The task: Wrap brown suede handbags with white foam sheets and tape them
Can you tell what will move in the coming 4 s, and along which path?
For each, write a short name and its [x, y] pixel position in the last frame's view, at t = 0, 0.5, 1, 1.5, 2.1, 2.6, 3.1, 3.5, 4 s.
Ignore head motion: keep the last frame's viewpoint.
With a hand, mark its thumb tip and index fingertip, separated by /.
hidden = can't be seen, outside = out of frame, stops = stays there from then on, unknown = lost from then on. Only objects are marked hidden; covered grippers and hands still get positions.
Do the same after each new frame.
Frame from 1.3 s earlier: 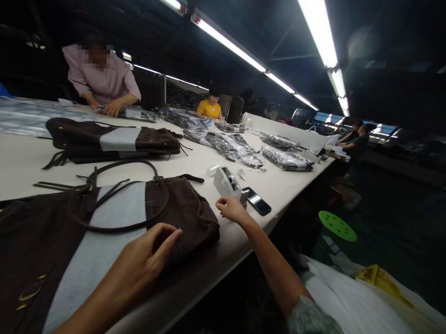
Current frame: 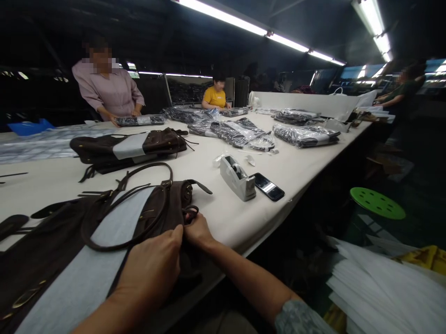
brown suede handbag with white foam band: [98, 255] [80, 273] [83, 264] [69, 273] [89, 260] [121, 250] [127, 254] [114, 259] [116, 253]
left hand: [165, 245]/[180, 231] [185, 267]/[188, 241] [192, 257]/[197, 251] [194, 256]/[199, 252] [196, 275]/[201, 248] [153, 248]/[157, 224] [152, 250]/[153, 225] [104, 245]/[111, 225] [17, 305]/[20, 301]
right hand: [178, 226]/[181, 218] [179, 220]/[182, 214] [184, 207]/[188, 209] [188, 206]/[183, 216] [187, 207]/[199, 211] [206, 200]/[213, 194] [137, 206]/[140, 191] [131, 205]/[130, 192] [67, 222]/[41, 237]

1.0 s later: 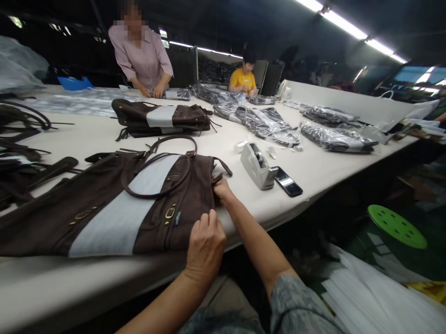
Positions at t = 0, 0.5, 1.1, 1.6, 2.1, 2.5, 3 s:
brown suede handbag with white foam band: [129, 204] [120, 208] [135, 202] [154, 203] [156, 207] [148, 208] [149, 204]
left hand: [212, 224]/[215, 220] [213, 224]/[216, 222] [216, 238]/[224, 217] [178, 208]/[181, 190] [176, 210]/[179, 190] [142, 195]/[148, 180] [77, 223]/[78, 220]
right hand: [206, 181]/[209, 183] [213, 179]/[206, 188] [210, 181]/[219, 188] [226, 180]/[233, 176] [164, 170]/[168, 158] [160, 168]/[159, 157] [110, 170]/[92, 177]

